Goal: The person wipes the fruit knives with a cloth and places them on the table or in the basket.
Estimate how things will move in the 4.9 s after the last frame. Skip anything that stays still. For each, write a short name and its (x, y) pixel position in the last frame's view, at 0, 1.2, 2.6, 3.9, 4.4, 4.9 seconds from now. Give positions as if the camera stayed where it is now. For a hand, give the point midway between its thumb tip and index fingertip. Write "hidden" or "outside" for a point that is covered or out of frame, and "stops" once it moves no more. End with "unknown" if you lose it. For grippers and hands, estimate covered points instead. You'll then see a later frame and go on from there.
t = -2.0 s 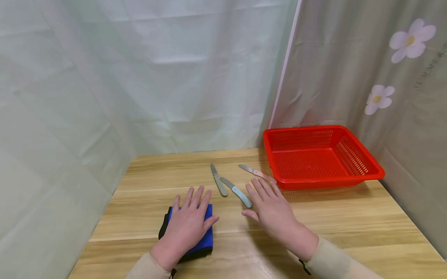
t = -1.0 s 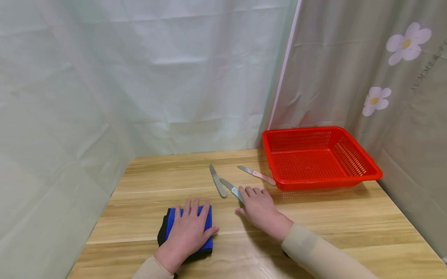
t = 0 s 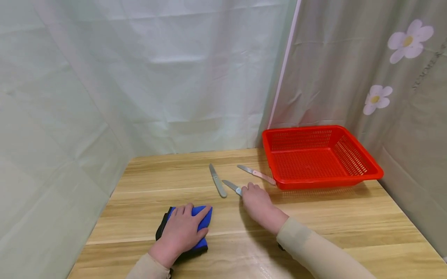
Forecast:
blue and black cloth: (190, 231) (209, 211) (222, 203) (233, 204) (232, 206) (225, 201)
blue-handled fruit knife: (238, 191) (248, 188) (250, 187) stops
left hand: (201, 220) (210, 201) (226, 192) (237, 194) (235, 195) (227, 190)

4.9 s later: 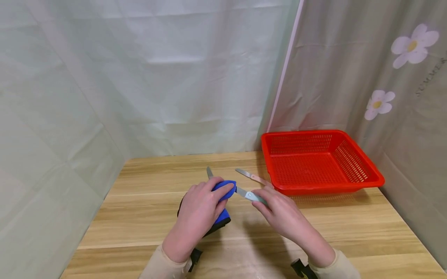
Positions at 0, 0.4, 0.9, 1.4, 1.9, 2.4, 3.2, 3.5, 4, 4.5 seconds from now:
blue and black cloth: (221, 206) (215, 203) (218, 202) (229, 212) (228, 213) (222, 209) (211, 203) (210, 202) (217, 202) (220, 204)
left hand: (223, 194) (216, 190) (220, 188) (234, 201) (233, 203) (225, 198) (213, 190) (211, 188) (219, 189) (223, 191)
right hand: (243, 201) (244, 201) (245, 200) (244, 201) (243, 202) (243, 203) (245, 203) (248, 202) (257, 201) (249, 199)

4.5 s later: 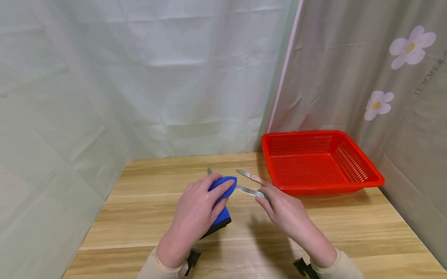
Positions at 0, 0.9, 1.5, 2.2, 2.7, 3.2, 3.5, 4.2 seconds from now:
blue and black cloth: (221, 204) (233, 212) (234, 214) (225, 208) (218, 203) (222, 202) (233, 211) (233, 213)
left hand: (224, 191) (238, 201) (239, 203) (228, 196) (220, 191) (222, 189) (237, 199) (237, 201)

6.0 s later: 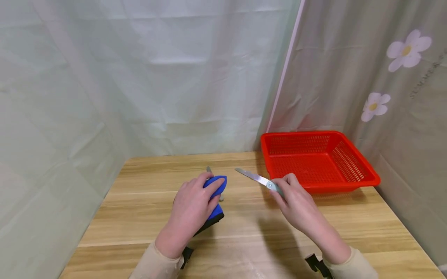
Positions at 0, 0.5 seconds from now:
blue-handled fruit knife: (270, 184) (286, 171)
left hand: (215, 189) (219, 198)
right hand: (262, 190) (280, 180)

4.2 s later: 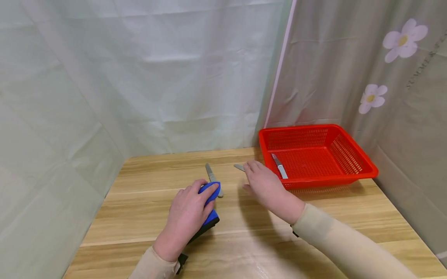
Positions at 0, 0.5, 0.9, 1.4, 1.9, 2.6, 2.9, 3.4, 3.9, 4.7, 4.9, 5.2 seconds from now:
blue and black cloth: (210, 206) (209, 208) (209, 209) (209, 209) (210, 210) (216, 208) (221, 208) (230, 211) (229, 212) (219, 206) (216, 204) (212, 204)
pink-handled fruit knife: (244, 169) (244, 169) (250, 174) (249, 175) (246, 179) (247, 182) (249, 185) (249, 190) (250, 191) stops
left hand: (209, 194) (209, 195) (209, 196) (209, 197) (210, 197) (217, 194) (223, 194) (233, 198) (233, 198) (220, 193) (217, 192) (213, 190)
right hand: (237, 177) (240, 181) (246, 179) (248, 180) (248, 184) (245, 189) (245, 192) (243, 196) stops

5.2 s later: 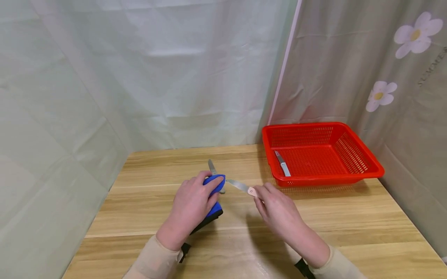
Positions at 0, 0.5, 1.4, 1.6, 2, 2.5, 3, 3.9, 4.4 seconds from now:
blue and black cloth: (213, 200) (228, 208) (231, 210) (228, 208) (225, 205) (218, 201) stops
left hand: (214, 187) (231, 196) (234, 197) (231, 195) (227, 192) (219, 188) (218, 187) (220, 187) (221, 188)

